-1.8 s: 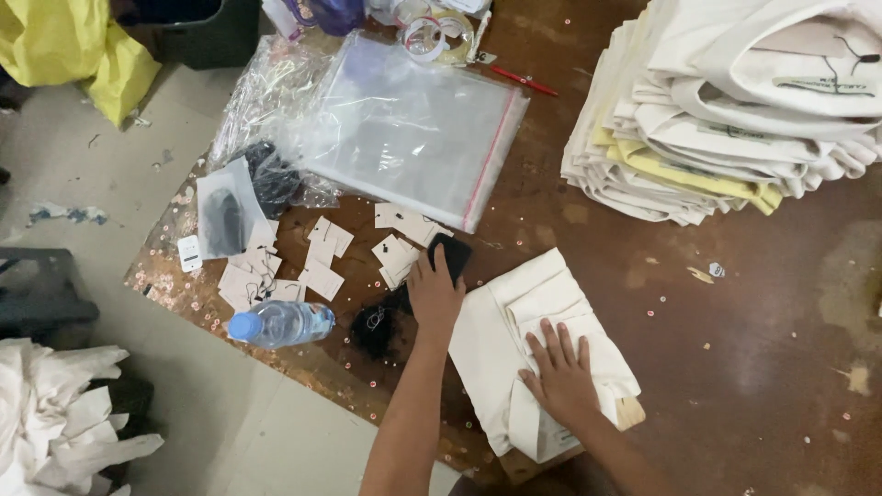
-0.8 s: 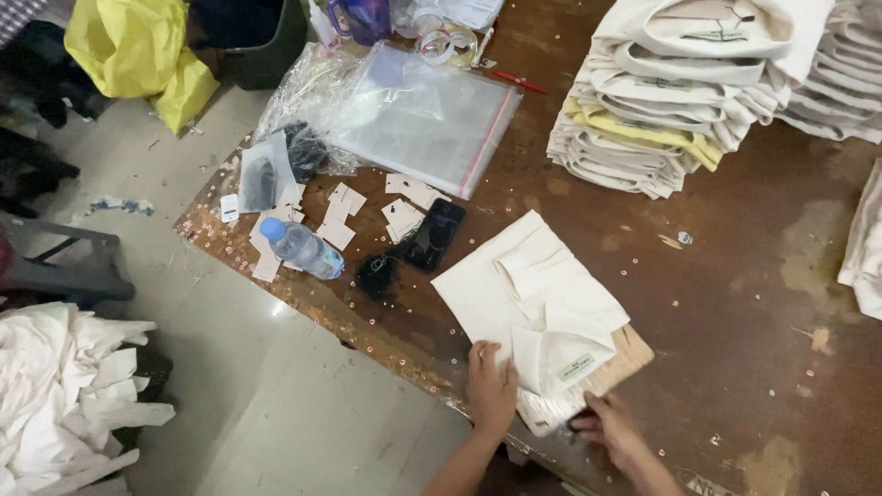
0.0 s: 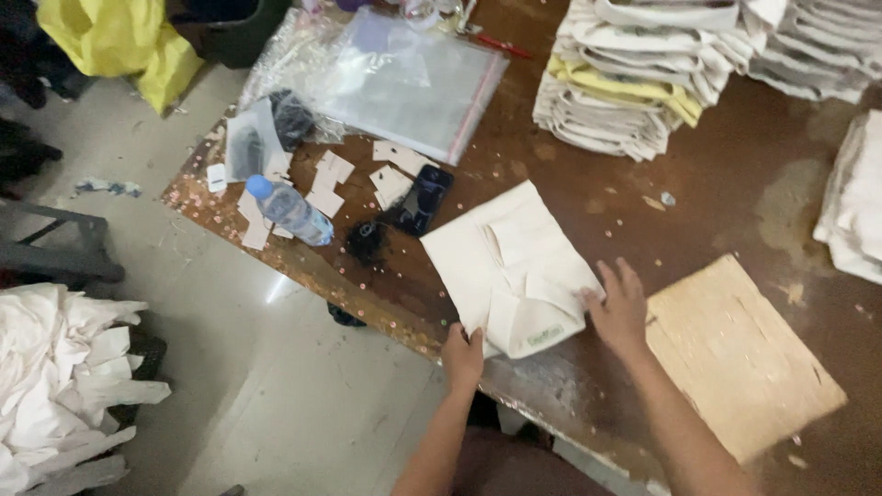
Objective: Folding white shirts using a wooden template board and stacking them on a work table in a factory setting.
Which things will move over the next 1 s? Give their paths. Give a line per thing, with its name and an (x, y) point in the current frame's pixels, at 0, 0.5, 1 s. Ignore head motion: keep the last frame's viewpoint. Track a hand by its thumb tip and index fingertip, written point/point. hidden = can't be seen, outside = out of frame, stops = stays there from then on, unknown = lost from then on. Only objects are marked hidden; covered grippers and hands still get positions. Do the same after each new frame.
folded white shirt: (513, 270) (503, 266) (495, 253)
left hand: (479, 335)/(470, 335) (428, 280)/(423, 279) (389, 172)/(373, 167)
right hand: (589, 297)/(602, 273) (493, 290)/(500, 266) (487, 282)/(494, 256)

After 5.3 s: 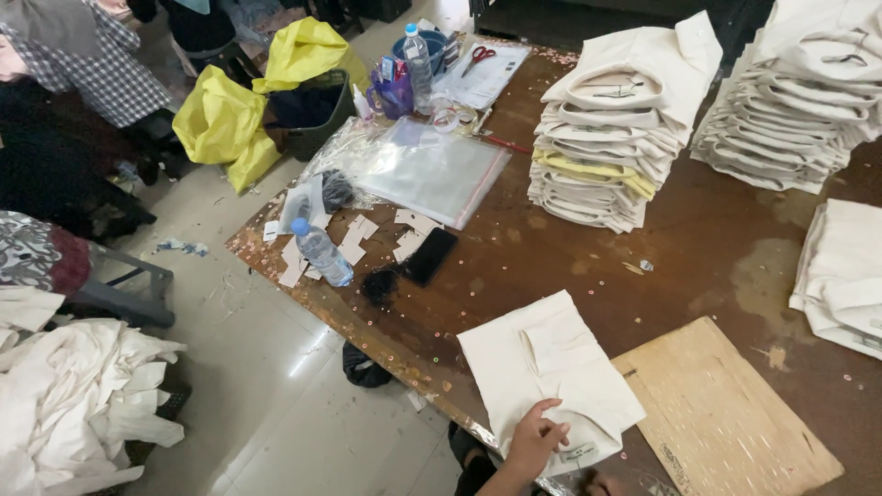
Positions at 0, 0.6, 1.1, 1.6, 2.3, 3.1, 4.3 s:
left hand: (565, 424)/(561, 403) (570, 436)/(575, 419) (577, 461)/(590, 440) (574, 459)/(587, 432) (579, 454)/(590, 430) (591, 455)/(590, 427) (550, 442)/(560, 415)

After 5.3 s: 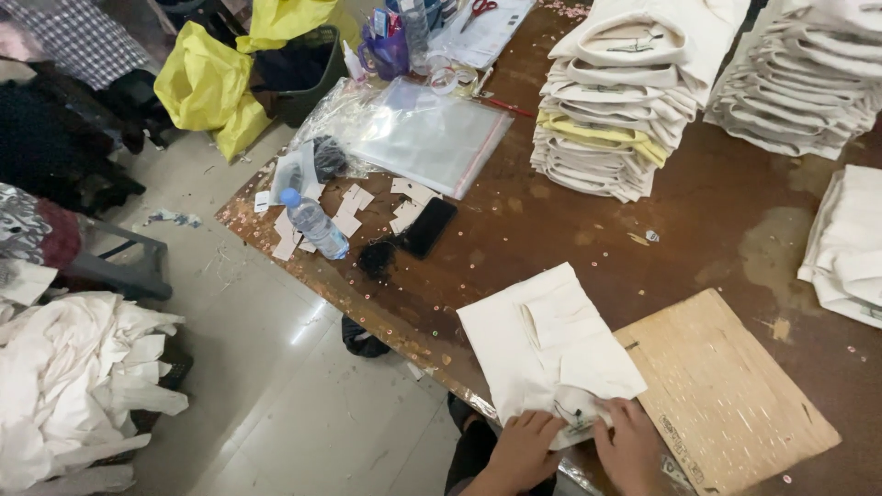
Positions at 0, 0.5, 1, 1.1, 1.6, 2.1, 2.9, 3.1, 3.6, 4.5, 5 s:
folded white shirt: (549, 350) (525, 290) (527, 320) (527, 328) (521, 317) outside (640, 11) (636, 18) (633, 49) (632, 46) (645, 37)
hang tag with black string: (576, 413) (535, 346) (535, 381) (535, 390) (532, 383) (608, 67) (612, 59) stops
left hand: (562, 453)/(565, 425) (501, 369)/(516, 355) (502, 389)/(506, 369) (491, 372)/(472, 350) (506, 343)/(486, 321) outside outside outside (636, 12)/(636, 10) (638, 11)/(636, 5) (559, 129)/(561, 114)
right hand: (599, 419)/(596, 402) (562, 371)/(556, 334) (560, 392)/(556, 365) (572, 363)/(583, 358) (558, 313)/(558, 319) outside outside outside (653, 12)/(675, 12) (653, 8)/(677, 8) (636, 166)/(656, 151)

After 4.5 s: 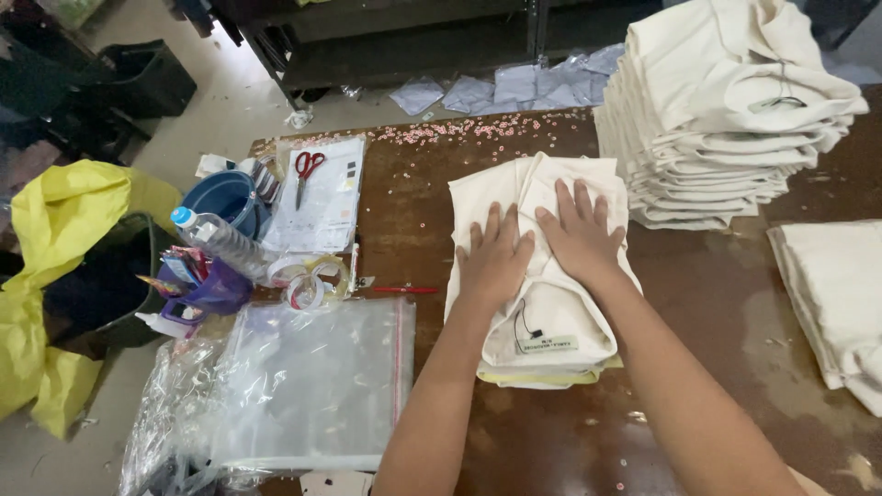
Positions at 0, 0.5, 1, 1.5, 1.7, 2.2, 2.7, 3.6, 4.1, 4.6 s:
folded white shirt: (537, 259) (538, 232) stops
left hand: (531, 235)/(514, 207) outside/(512, 440) outside outside unknown
right hand: (539, 208)/(560, 184) (668, 490)/(670, 433) outside outside outside unknown

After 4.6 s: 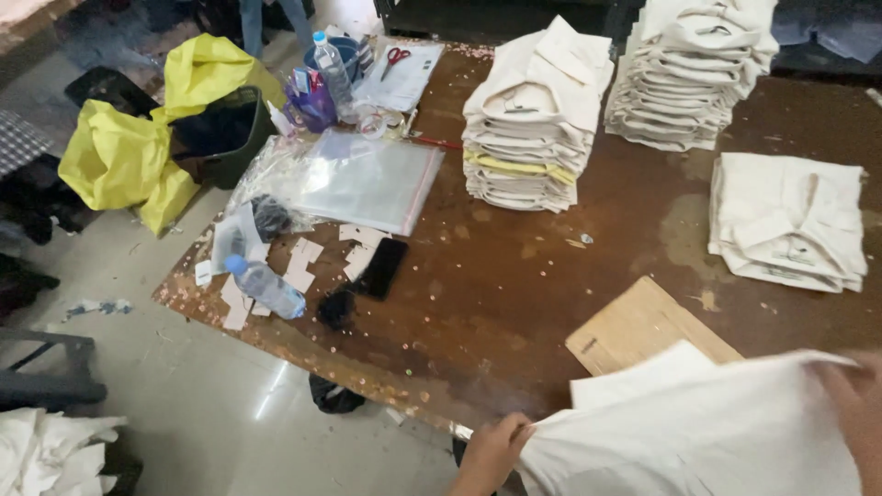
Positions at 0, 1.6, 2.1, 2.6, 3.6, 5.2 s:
wooden template board: (648, 331) hidden (817, 388) (710, 302) (447, 322) (453, 319)
white long-sleeved shirt: (689, 434) (606, 296) (611, 317) (542, 274) stops
left hand: (527, 430)/(524, 432) (619, 383)/(626, 358) (623, 389)/(626, 360) (474, 314)/(475, 303) (398, 315)/(389, 289) (467, 308)/(465, 288)
right hand: (759, 330)/(786, 323) (754, 359)/(758, 370) (837, 367)/(848, 369) (734, 306)/(746, 298) (556, 302)/(564, 294) (543, 495)/outside

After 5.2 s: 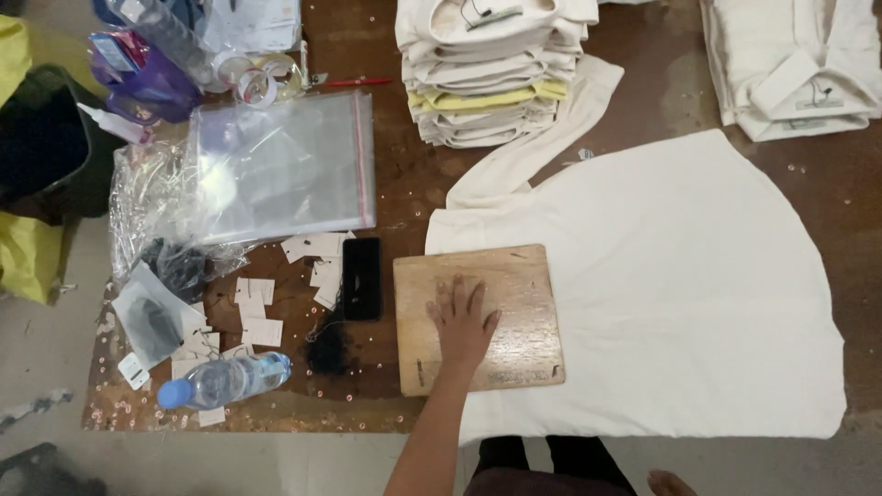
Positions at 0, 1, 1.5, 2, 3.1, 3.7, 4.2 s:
wooden template board: (478, 318) (453, 315) stops
white long-sleeved shirt: (641, 296) (693, 419) (715, 373) (711, 314) (750, 382) (634, 340) (687, 312)
left hand: (498, 310)/(482, 283) (486, 494)/(488, 495) (474, 337)/(435, 312) (582, 414)/(579, 379) (523, 412)/(526, 401) (527, 394)/(521, 370) (491, 361)/(485, 341)
right hand: (641, 462)/(640, 464) (735, 484)/(726, 466) (771, 365)/(780, 359) (603, 393)/(611, 356) (609, 450)/(597, 396) (635, 150)/(619, 144) (791, 308)/(765, 294)

